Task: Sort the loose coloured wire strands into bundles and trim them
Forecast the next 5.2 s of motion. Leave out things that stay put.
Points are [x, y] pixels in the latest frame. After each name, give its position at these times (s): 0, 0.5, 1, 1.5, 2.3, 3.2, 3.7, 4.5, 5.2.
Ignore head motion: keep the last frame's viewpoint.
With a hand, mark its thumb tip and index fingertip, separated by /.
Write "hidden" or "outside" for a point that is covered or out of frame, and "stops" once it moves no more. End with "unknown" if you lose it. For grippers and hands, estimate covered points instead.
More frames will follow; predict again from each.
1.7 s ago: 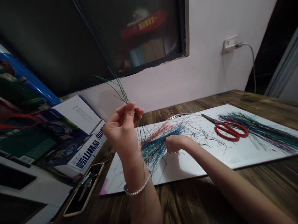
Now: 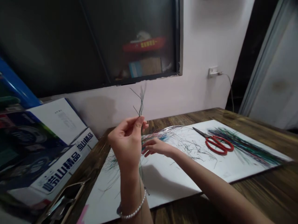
small bundle of green wire strands: [141, 118] [184, 124] [192, 127] [195, 127] [193, 125] [191, 123] [191, 121] [168, 119] [190, 127]
left hand: [145, 117]/[145, 118] [187, 125]/[189, 129] [194, 128]/[195, 133] [198, 129]/[199, 132] [194, 128]/[194, 129] [194, 125]/[194, 128] [193, 123]/[192, 124] [173, 115]/[170, 116] [193, 128]/[192, 129]
right hand: [145, 147]/[141, 147] [212, 111]/[208, 92] [235, 99]/[230, 92] [238, 98]/[239, 87] [237, 99]/[233, 95] [226, 104]/[229, 94] [229, 105]/[226, 87] [178, 140]/[177, 148] [208, 120]/[211, 94]

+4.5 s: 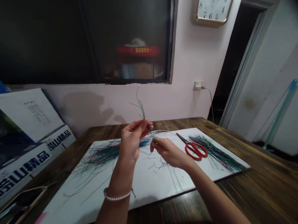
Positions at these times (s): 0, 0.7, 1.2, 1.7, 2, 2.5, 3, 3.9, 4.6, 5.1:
small bundle of green wire strands: [147, 124] [166, 134] [167, 139] [166, 140] [166, 141] [166, 141] [165, 140] [165, 141] [166, 140] [165, 135]
left hand: [150, 121]/[148, 122] [168, 135]/[167, 136] [172, 139]/[173, 140] [172, 138]/[173, 138] [173, 138]/[172, 137] [173, 136]/[172, 134] [173, 136]/[172, 135] [173, 137]/[171, 133] [175, 139]/[175, 134] [170, 135]/[169, 133]
right hand: [154, 146]/[152, 154] [178, 129]/[181, 107] [179, 132]/[173, 117] [179, 133]/[172, 119] [180, 134]/[172, 118] [179, 137]/[171, 117] [178, 137]/[172, 115] [182, 135]/[171, 119] [179, 135]/[173, 123] [178, 136]/[169, 120]

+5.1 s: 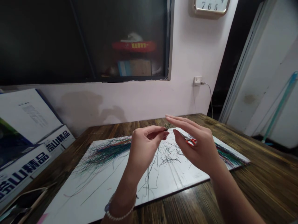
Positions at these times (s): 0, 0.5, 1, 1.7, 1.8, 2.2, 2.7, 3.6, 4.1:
small bundle of green wire strands: [164, 133] [167, 130] [170, 132] [170, 133] [170, 133] [170, 133] [172, 136] [175, 135] [176, 135]
left hand: [169, 133]/[169, 131] [165, 134]/[170, 138] [172, 135]/[171, 145] [171, 136]/[169, 147] [171, 136]/[168, 147] [171, 136]/[169, 147] [174, 137]/[169, 148] [176, 140]/[170, 148] [176, 139]/[170, 147]
right hand: [177, 133]/[167, 117] [178, 131]/[174, 126] [182, 128]/[179, 127] [185, 133]/[178, 128] [184, 133]/[179, 129] [184, 134]/[180, 129] [188, 129]/[189, 126] [184, 134]/[181, 129] [185, 129]/[180, 133]

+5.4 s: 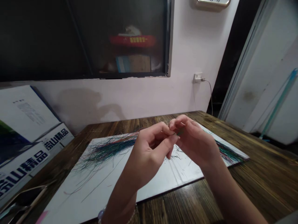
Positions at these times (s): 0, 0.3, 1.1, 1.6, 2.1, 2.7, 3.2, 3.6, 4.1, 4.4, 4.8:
small bundle of green wire strands: [177, 133] [177, 134] [179, 134] [177, 132] [179, 134] [179, 140] [177, 139] [176, 147] [169, 130] [168, 129] [166, 127]
left hand: [178, 137]/[173, 147] [178, 137]/[174, 147] [180, 137]/[177, 147] [178, 133]/[174, 145] [179, 135]/[176, 147] [182, 141]/[179, 152] [181, 139]/[182, 149] [182, 146]/[184, 158] [170, 131]/[175, 140] [171, 133]/[176, 142] [168, 130]/[172, 142]
right hand: [185, 124]/[179, 125] [181, 127]/[177, 124] [180, 128]/[179, 124] [186, 125]/[185, 128] [182, 124]/[180, 130] [180, 138]/[181, 138] [181, 134]/[179, 137] [183, 142]/[181, 144] [183, 137]/[186, 123] [179, 142]/[175, 127] [177, 139]/[169, 127]

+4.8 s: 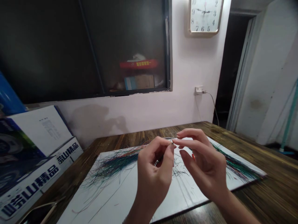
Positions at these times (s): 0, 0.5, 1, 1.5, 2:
small bundle of green wire strands: [172, 142] [166, 144] [160, 147] [150, 147] [151, 143]
red-handled scissors: [197, 154] [197, 154] [195, 154] [192, 153] [189, 151]
left hand: [174, 145]/[178, 157] [167, 145]/[168, 156] [162, 148]/[162, 159] [151, 147]/[149, 160] [152, 141]/[152, 151]
right hand: [183, 153]/[175, 143] [202, 149]/[201, 144] [204, 159]/[205, 159] [200, 156]/[201, 154] [198, 157]/[197, 161]

